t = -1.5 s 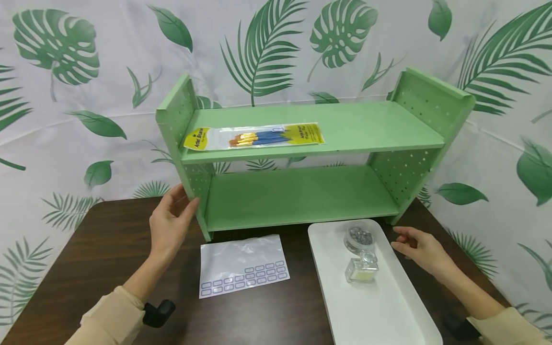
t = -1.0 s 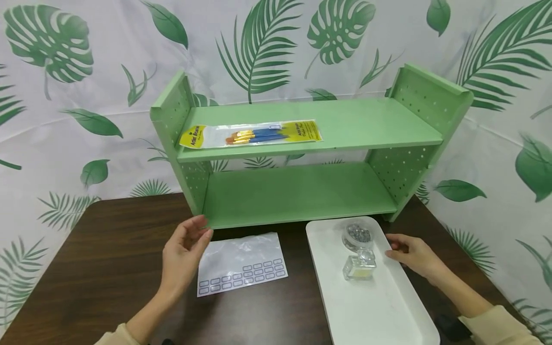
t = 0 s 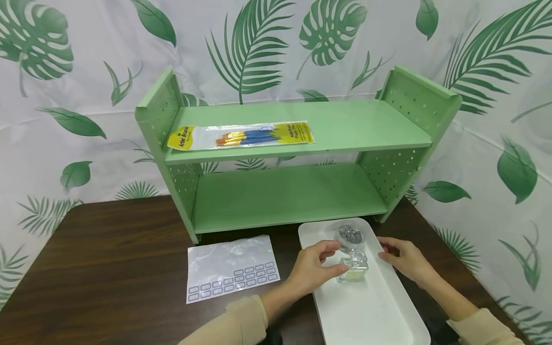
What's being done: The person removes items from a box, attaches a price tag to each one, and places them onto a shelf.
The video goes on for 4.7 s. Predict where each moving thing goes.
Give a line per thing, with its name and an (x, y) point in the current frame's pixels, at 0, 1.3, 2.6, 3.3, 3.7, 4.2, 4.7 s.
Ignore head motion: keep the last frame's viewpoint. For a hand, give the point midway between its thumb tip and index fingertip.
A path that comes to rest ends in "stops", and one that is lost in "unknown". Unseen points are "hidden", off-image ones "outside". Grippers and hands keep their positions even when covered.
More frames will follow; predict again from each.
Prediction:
clear glass perfume bottle: (354, 266) (349, 267) (254, 299) (251, 303) stops
left hand: (346, 254) (351, 248) (256, 288) (253, 297) (226, 269) (186, 254) (195, 255)

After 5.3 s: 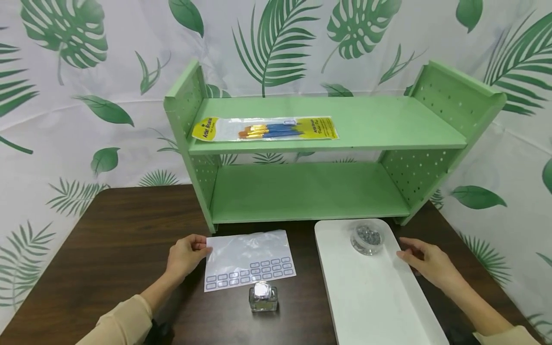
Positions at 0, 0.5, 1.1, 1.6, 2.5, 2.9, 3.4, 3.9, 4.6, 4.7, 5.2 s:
white sheet of blue-bordered labels: (248, 260) (248, 260) (248, 261) (246, 259) (262, 245) (261, 237) (262, 228) (265, 225) (270, 228) stops
small blue-bordered price sticker: (254, 265) (254, 265) (255, 266) (252, 266) (268, 252) (268, 244) (270, 233) (274, 229) (278, 233) stops
left hand: (211, 247) (212, 247) (212, 247) (210, 242) (224, 236) (223, 232) (223, 224) (226, 224) (230, 225) stops
right hand: (401, 244) (324, 221) (291, 240) (290, 244) (304, 220) (311, 214) (292, 244) (283, 234) stops

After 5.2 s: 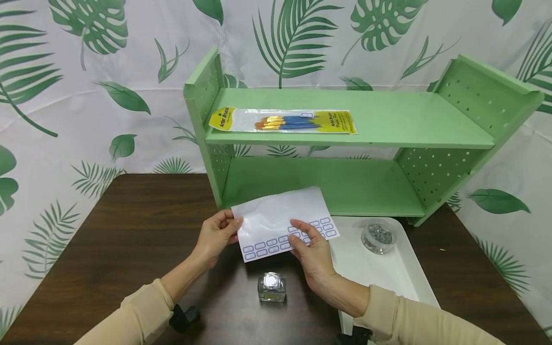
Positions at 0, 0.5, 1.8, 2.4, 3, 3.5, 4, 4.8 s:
white sheet of blue-bordered labels: (284, 223) (284, 223) (283, 224) (284, 223) (284, 223) (285, 224) (285, 222) (260, 232)
small blue-bordered price sticker: (292, 229) (293, 229) (294, 227) (294, 228) (294, 227) (295, 228) (293, 227) (317, 217)
left hand: (245, 219) (246, 221) (247, 221) (247, 222) (247, 222) (248, 223) (247, 223) (223, 225)
right hand: (293, 229) (293, 229) (293, 226) (294, 228) (295, 227) (297, 229) (297, 230) (322, 217)

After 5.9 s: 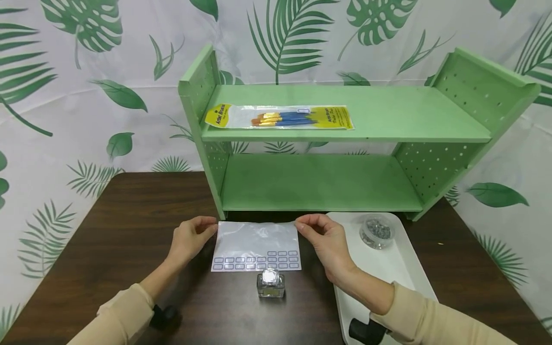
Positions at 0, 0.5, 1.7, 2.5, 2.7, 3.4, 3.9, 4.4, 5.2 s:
small blue-bordered price sticker: (294, 223) (282, 232) (283, 256) (272, 293) (271, 292) (271, 289) (271, 289) (271, 287) (274, 282)
left hand: (220, 224) (276, 236) (280, 262) (268, 298) (268, 296) (266, 293) (266, 293) (265, 292) (247, 272)
right hand: (300, 224) (290, 234) (292, 256) (281, 295) (281, 294) (280, 293) (282, 291) (279, 281) (281, 281)

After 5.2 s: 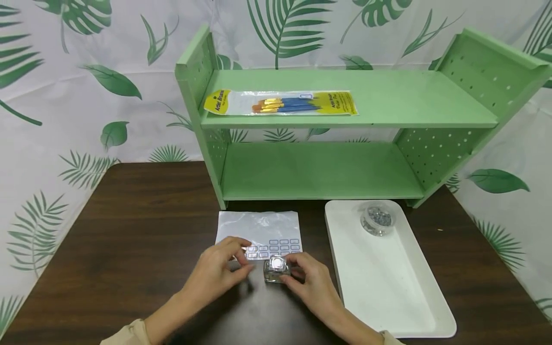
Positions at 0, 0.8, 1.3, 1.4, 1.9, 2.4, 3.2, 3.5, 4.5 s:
clear glass perfume bottle: (276, 269) (297, 256) (339, 209) (355, 190) (411, 103) (408, 87) stops
small blue-bordered price sticker: (277, 272) (300, 259) (343, 211) (359, 194) (417, 103) (415, 84) stops
left hand: (250, 263) (218, 162) stops
right hand: (284, 271) (309, 255) (355, 208) (370, 191) (430, 102) (426, 80) (421, 78) (419, 79) (467, 150)

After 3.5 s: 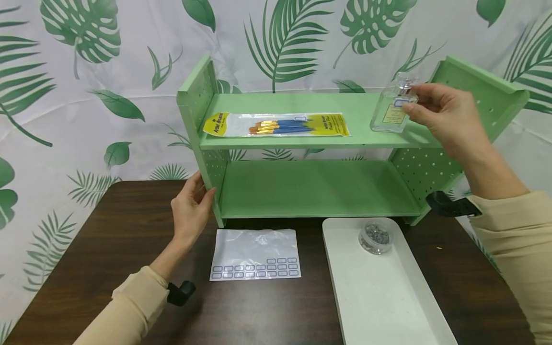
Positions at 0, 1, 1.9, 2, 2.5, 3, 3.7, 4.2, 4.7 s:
left hand: (214, 178) (214, 179) (211, 182) (210, 185) (234, 215) (312, 229) (364, 232) (374, 233) (377, 234)
right hand: (405, 101) (455, 167) (414, 237) (412, 238) (408, 239) (407, 243) stops

